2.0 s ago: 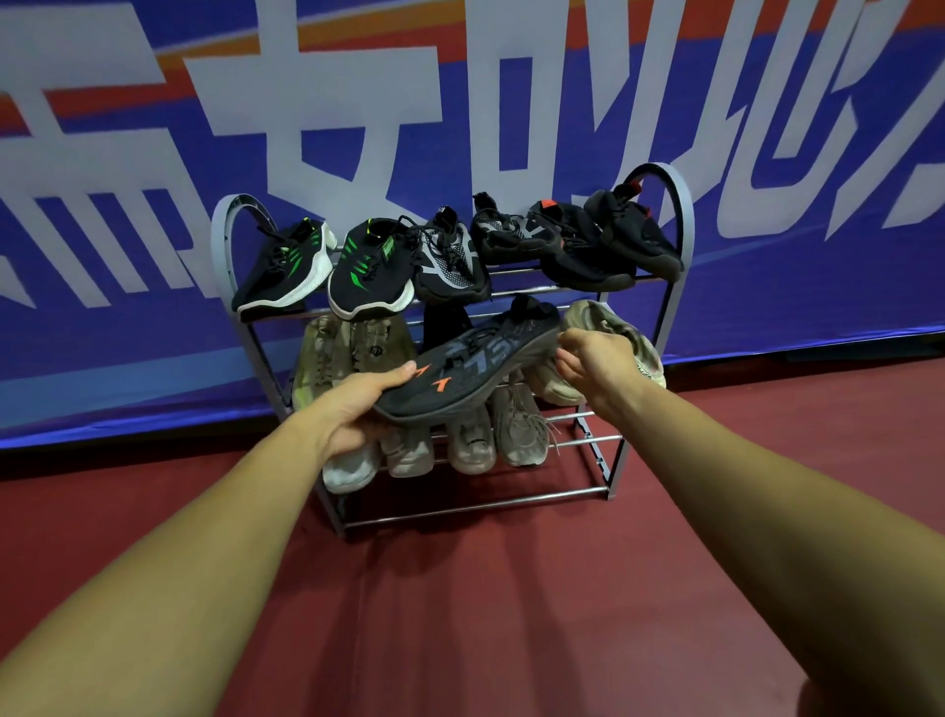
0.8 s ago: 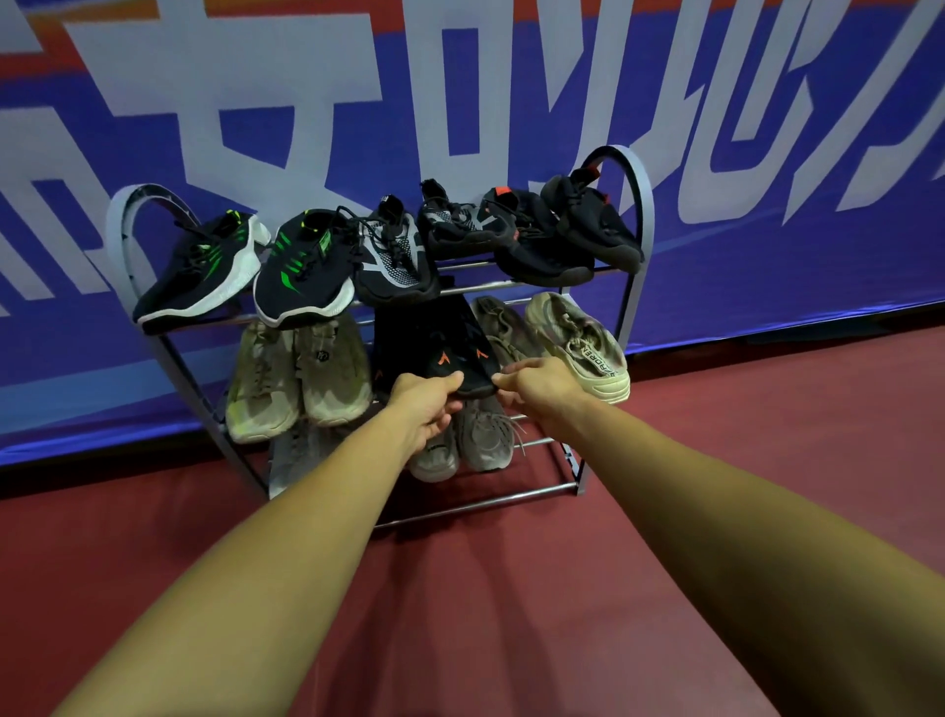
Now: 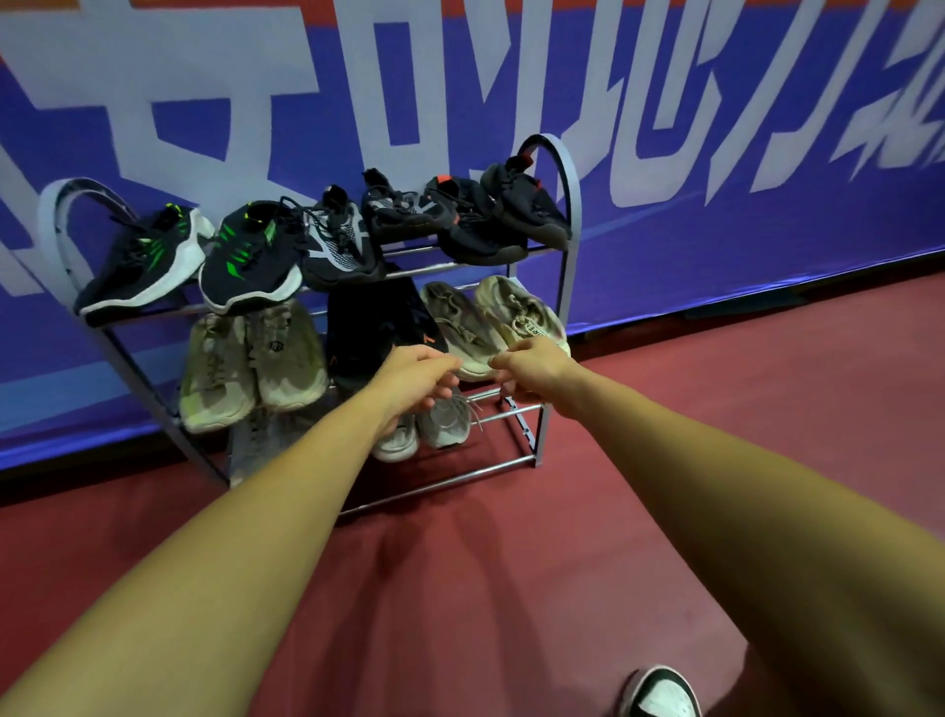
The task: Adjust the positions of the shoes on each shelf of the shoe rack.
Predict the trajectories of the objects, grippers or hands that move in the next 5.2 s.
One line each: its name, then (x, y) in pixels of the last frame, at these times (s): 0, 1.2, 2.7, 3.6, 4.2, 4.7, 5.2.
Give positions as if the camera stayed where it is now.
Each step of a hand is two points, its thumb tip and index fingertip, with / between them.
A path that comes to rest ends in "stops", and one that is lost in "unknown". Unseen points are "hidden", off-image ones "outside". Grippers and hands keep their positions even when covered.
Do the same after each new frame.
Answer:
beige knit sneaker: (521, 315) (522, 308) (474, 322) (525, 311) (519, 315) (510, 312) (519, 314)
left hand: (461, 359)/(456, 366) (501, 357)/(494, 361) (438, 357)/(447, 348) (537, 340)/(541, 349) (506, 367)/(506, 377) (475, 386)/(474, 395) (386, 406)/(384, 413)
right hand: (494, 362)/(497, 366) (560, 353)/(552, 348) (507, 344)/(501, 352) (546, 342)/(547, 335) (560, 336)/(559, 325) (533, 315)/(532, 315) (392, 388)/(389, 396)

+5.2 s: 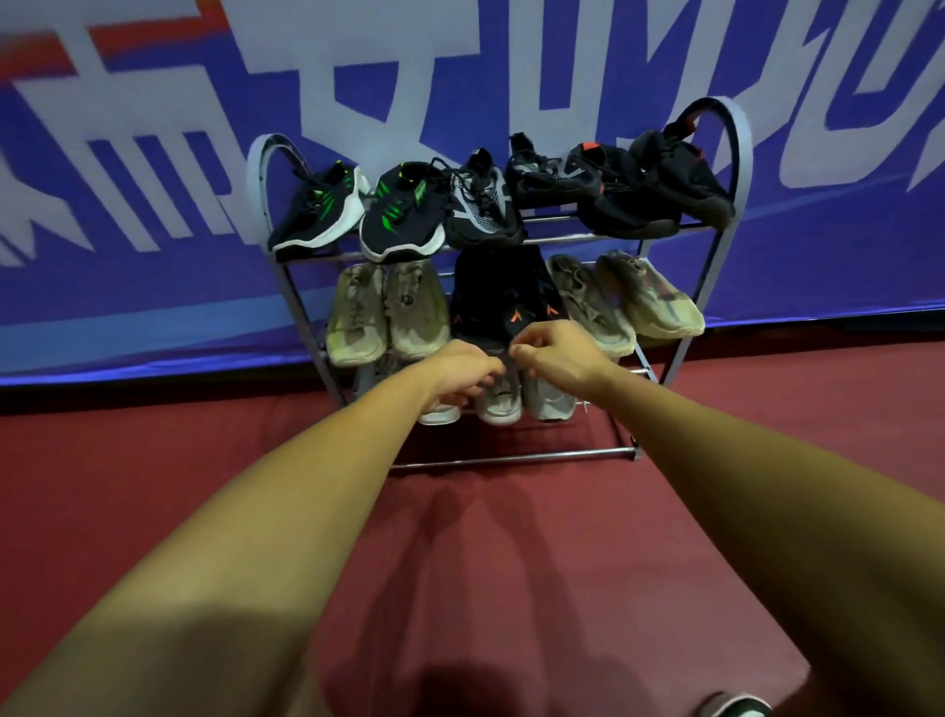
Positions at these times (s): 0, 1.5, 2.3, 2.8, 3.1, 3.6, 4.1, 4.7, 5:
white sneaker with dark dashes: (439, 412) (425, 387) (451, 420) (445, 442) (441, 422) (441, 404) (433, 390) (438, 392) (442, 388)
left hand: (506, 369)/(503, 375) (407, 411)/(398, 409) (436, 403)/(442, 379) (435, 419)/(439, 422) (423, 410)/(425, 411) (425, 411)/(415, 407) (433, 409)/(425, 412) (434, 427)/(429, 427) (453, 411)/(447, 416)
right hand: (516, 352)/(511, 359) (447, 405)/(443, 404) (516, 422)/(505, 423) (501, 383)/(514, 390) (459, 429)/(467, 443) (460, 428)/(459, 426) (449, 390)/(454, 401) (451, 429)/(454, 422) (469, 417)/(472, 420)

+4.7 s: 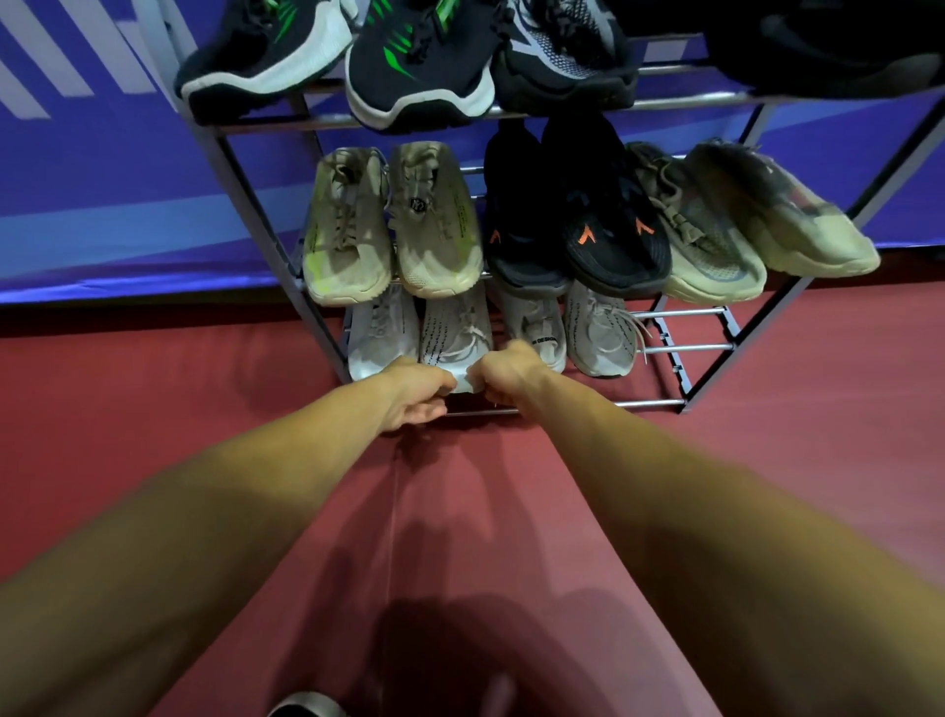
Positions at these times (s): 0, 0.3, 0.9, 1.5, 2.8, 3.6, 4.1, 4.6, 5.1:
white sneaker with dark dashes: (455, 333) (460, 328) (451, 327) (451, 327) (451, 327) (472, 333) (486, 336) (503, 339) (538, 337)
white lace-up sneaker: (533, 325) (533, 325) (533, 325) (540, 324) (548, 342) (458, 353) (433, 345) (430, 342) (454, 344)
left hand: (453, 384)/(447, 383) (481, 365)/(473, 372) (557, 367)/(534, 371) (538, 355)/(544, 355) (508, 338)/(506, 373) (463, 364)/(455, 368) (429, 378)/(419, 370) (422, 366)/(416, 353) (446, 377)/(436, 370)
right hand: (476, 387)/(481, 378) (502, 374)/(506, 378) (561, 371)/(562, 387) (547, 359)/(534, 366) (606, 376)/(584, 358) (489, 382)/(495, 374) (469, 389)/(471, 394) (517, 381)/(519, 375) (566, 387)/(576, 379)

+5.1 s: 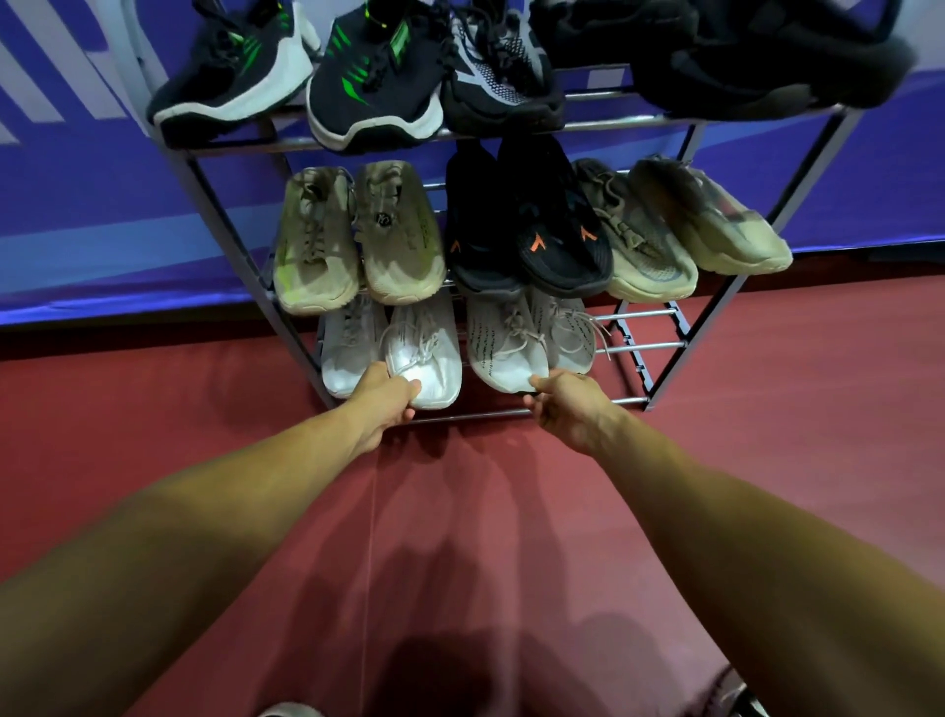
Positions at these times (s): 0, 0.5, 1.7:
left hand: (417, 381)/(408, 376) (423, 386)/(413, 384) (417, 378)/(396, 356)
right hand: (531, 386)/(539, 378) (516, 383)/(522, 377) (506, 381)/(509, 381)

